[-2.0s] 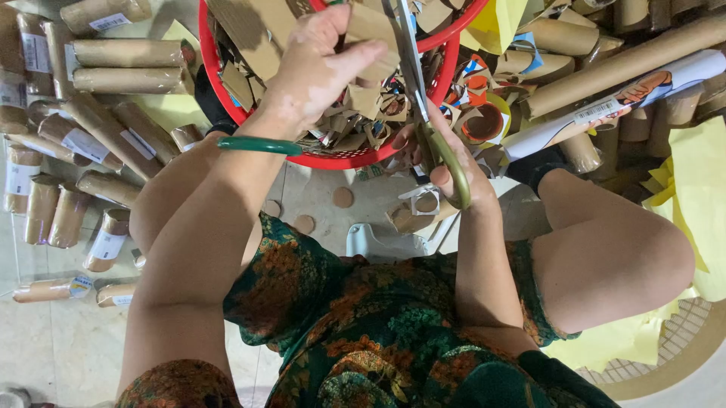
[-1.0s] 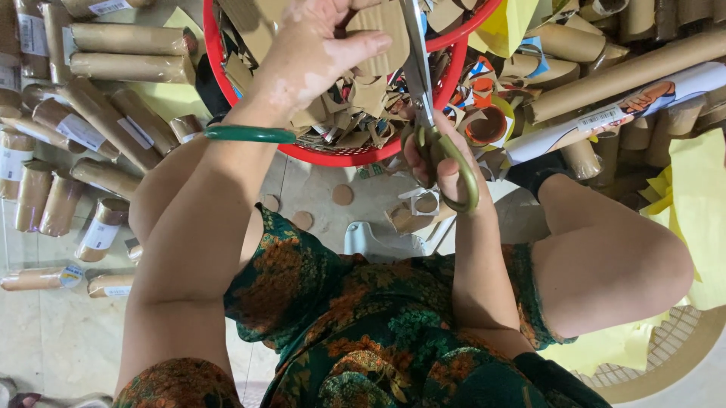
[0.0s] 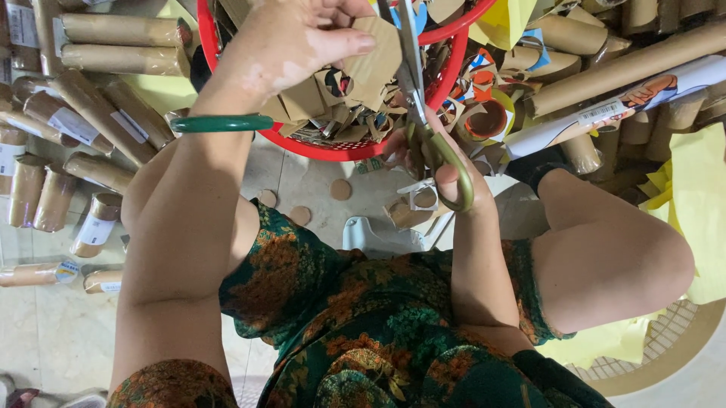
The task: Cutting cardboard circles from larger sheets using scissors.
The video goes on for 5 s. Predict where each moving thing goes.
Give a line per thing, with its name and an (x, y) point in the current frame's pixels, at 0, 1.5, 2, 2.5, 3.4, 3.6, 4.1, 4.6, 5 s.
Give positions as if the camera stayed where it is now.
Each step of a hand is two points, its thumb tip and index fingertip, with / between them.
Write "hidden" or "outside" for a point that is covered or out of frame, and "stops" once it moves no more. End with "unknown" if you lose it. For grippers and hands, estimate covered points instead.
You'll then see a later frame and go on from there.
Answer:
gold-handled scissors: (419, 111) (462, 104) (444, 113) (457, 111) (456, 100) (455, 98) (459, 114) (447, 115) (448, 119)
white and blue cardboard piece: hidden hidden hidden (411, 37) (410, 16) (409, 23) (409, 29) (394, 59) (386, 47)
left hand: (369, 43)/(365, 25) (342, 61)/(328, 46) (325, 97)/(331, 84) (405, 39)/outside (425, 20)/outside (425, 27)/outside (425, 34)/outside (405, 73)/(398, 33) (397, 52)/(387, 31)
right hand: (458, 175)/(400, 98) (464, 132)/(443, 110) (442, 136)/(430, 114) (474, 176)/(449, 94) (457, 210)/(456, 84) (455, 203)/(449, 84) (464, 182)/(438, 108) (488, 199)/(432, 105) (477, 186)/(424, 117)

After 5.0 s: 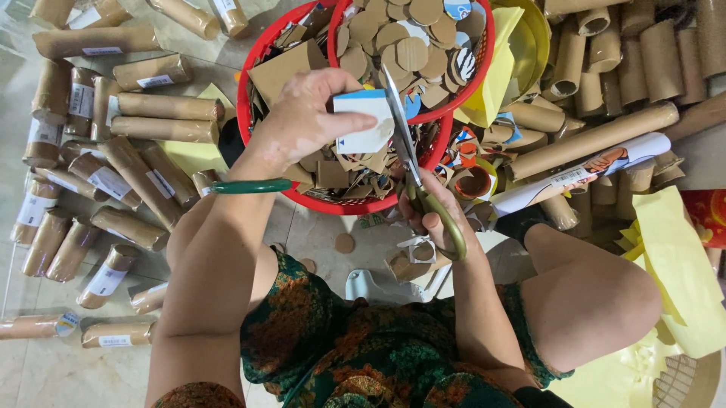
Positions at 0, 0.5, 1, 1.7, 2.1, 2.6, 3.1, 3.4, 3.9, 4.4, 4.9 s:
gold-handled scissors: (414, 173) (410, 172) (401, 172) (404, 168) (410, 166) (406, 170) (405, 175) (401, 170) (401, 171) (397, 168) (389, 170)
white and blue cardboard piece: (364, 121) (358, 127) (350, 123) (364, 103) (372, 113) (361, 124) (354, 117) (359, 122) (357, 125) (347, 134) (346, 127)
left hand: (373, 125)/(365, 110) (374, 126)/(368, 111) (367, 117)/(355, 100) (377, 107)/(375, 90) (387, 120)/(382, 108) (381, 136)/(375, 118) (367, 135)/(366, 118) (367, 125)/(369, 116) (365, 125)/(362, 116) (362, 133)/(358, 119) (353, 116)/(353, 106)
right hand: (437, 224)/(398, 172) (436, 222)/(394, 167) (430, 228)/(391, 164) (421, 217)/(388, 163) (437, 216)/(391, 161) (441, 226)/(390, 164) (433, 219)/(384, 177) (431, 225)/(387, 161) (426, 219)/(382, 171) (430, 218)/(379, 171) (426, 225)/(376, 161)

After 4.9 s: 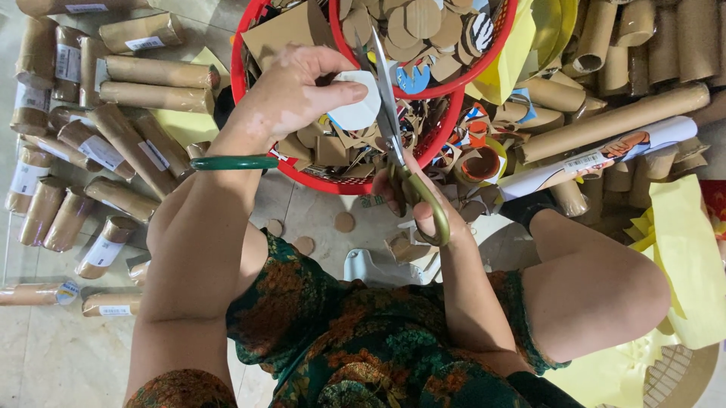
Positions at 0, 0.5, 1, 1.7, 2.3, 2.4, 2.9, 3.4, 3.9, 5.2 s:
gold-handled scissors: (397, 153) (404, 152) (399, 154) (442, 134) (450, 134) (448, 136) (444, 137) (479, 145) (440, 146) (438, 162)
white and blue cardboard piece: (354, 101) (327, 80) (348, 106) (351, 96) hidden hidden hidden outside stops
plain brown cardboard piece: hidden hidden hidden hidden hidden hidden (354, 113) (432, 63) (373, 63) (391, 93)
left hand: (361, 91)/(361, 80) (337, 73)/(340, 65) (352, 93)/(352, 85) (354, 81)/(350, 72) (341, 140)/(344, 124) (327, 159)/(337, 136) (354, 129)/(350, 118) (436, 62)/(419, 24) (375, 67)/(383, 22) (397, 97)/(406, 62)
right hand: (434, 215)/(383, 142) (431, 205)/(385, 155) (417, 214)/(396, 142) (455, 176)/(422, 144) (448, 165)/(435, 139) (444, 162)/(433, 140) (450, 190)/(435, 142) (496, 219)/(454, 140) (456, 224)/(428, 126) (437, 221)/(418, 147)

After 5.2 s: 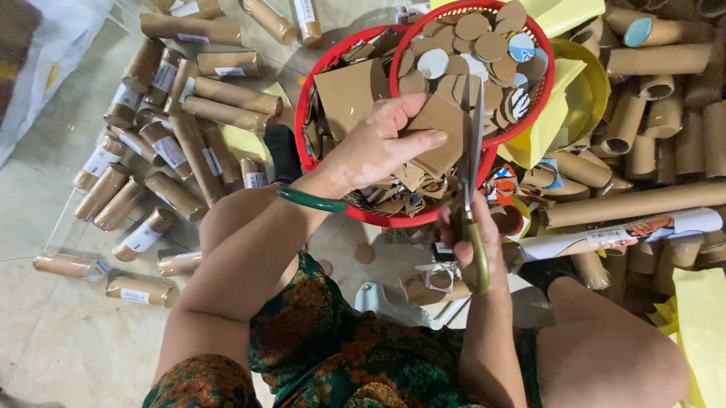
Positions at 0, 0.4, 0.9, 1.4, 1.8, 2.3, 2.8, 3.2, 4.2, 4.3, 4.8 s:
gold-handled scissors: (467, 198) (464, 196) (453, 202) (448, 196) (446, 195) (451, 194) (450, 196) (450, 194) (452, 199) (453, 198) (444, 205)
plain brown cardboard piece: (436, 135) (432, 142) (412, 153) (407, 150) (411, 136) (413, 146) (415, 149) (420, 132) (420, 154) (420, 154) (405, 153)
left hand: (440, 138)/(451, 112) (439, 147)/(449, 123) (421, 155)/(424, 134) (416, 150)/(413, 133) (421, 134)/(418, 122) (423, 143)/(420, 127) (429, 157)/(417, 142) (431, 144)/(429, 128) (426, 159)/(426, 144) (425, 161)/(420, 151) (414, 162)/(397, 153)
right hand: (463, 247)/(449, 185) (477, 258)/(446, 180) (477, 262)/(432, 189) (469, 253)/(428, 194) (451, 247)/(433, 182) (472, 251)/(432, 194) (480, 252)/(426, 191) (459, 239)/(428, 195) (480, 256)/(432, 186) (485, 259)/(432, 188) (476, 255)/(422, 209)

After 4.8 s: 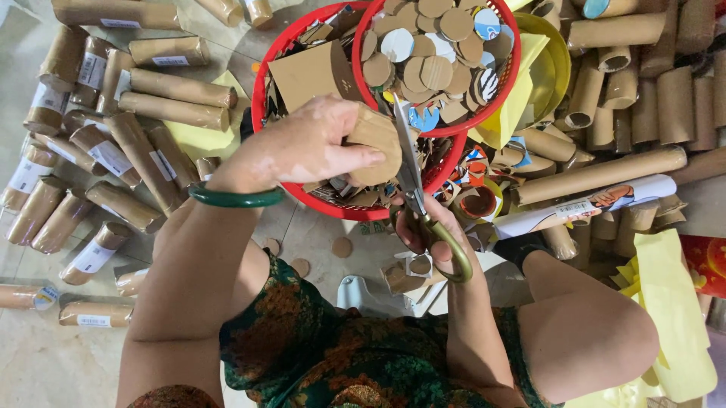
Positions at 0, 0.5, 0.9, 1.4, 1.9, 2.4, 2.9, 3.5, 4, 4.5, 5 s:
gold-handled scissors: (417, 198) (411, 185) (427, 188) (429, 188) (424, 188) (416, 182) (425, 185) (425, 185) (426, 187) (470, 184) (446, 177)
plain brown cardboard piece: (372, 145) (384, 113) (399, 127) (395, 144) (384, 146) (383, 124) (394, 141) (394, 146) (389, 144) (399, 85) hidden
left hand: (382, 154)/(364, 144) (391, 125)/(378, 95) (408, 140)/(378, 105) (403, 150)/(392, 106) (396, 156)/(386, 118) (396, 128)/(397, 111) (400, 145)/(394, 107) (399, 142)/(398, 140) (388, 135)/(380, 137) (386, 95)/(385, 95) (331, 151)/(335, 140)
right hand: (453, 252)/(395, 201) (426, 245)/(398, 173) (452, 249)/(398, 175) (467, 251)/(408, 176) (459, 244)/(400, 195) (452, 239)/(394, 174) (464, 240)/(400, 190) (465, 242)/(398, 183) (448, 236)/(408, 198) (481, 232)/(447, 196) (447, 198)/(433, 190)

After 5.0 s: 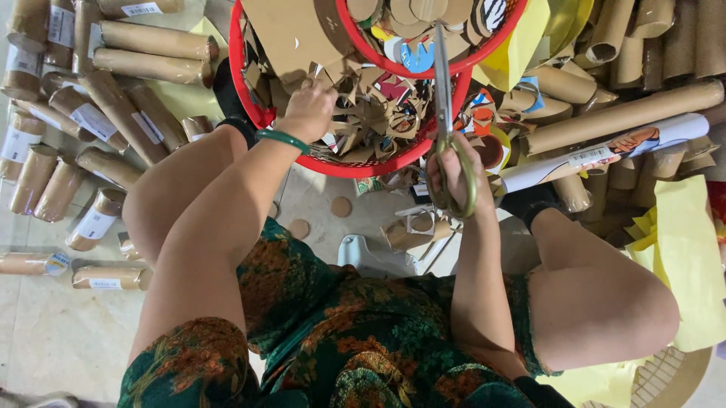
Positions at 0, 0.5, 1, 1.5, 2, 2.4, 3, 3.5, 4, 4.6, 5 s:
gold-handled scissors: (444, 127) (434, 129) (434, 129) (442, 127) (430, 126) (431, 127) (434, 127) (437, 125) (447, 117) (456, 114) (428, 117)
cardboard piece with red and black printed side: hidden hidden hidden hidden hidden hidden hidden (351, 72) (383, 30) (424, 9) (385, 37)
left hand: (323, 107)/(327, 95) (315, 119)/(314, 102) (324, 87)/(323, 90) (353, 47)/(348, 43) (317, 139)/(314, 131) (318, 147)/(318, 121) (328, 129)/(327, 127) (354, 90)/(351, 60) (371, 32)/(379, 11) (401, 49)/(408, 1) (384, 51)/outside
right hand: (444, 150)/(431, 143) (426, 149)/(420, 141) (425, 153)/(423, 147) (431, 150)/(429, 140) (421, 147)/(420, 140) (420, 149)/(419, 141) (422, 149)/(422, 141) (427, 149)/(428, 140) (442, 164)/(429, 121) (483, 198)/(432, 97) (437, 199)/(416, 103)

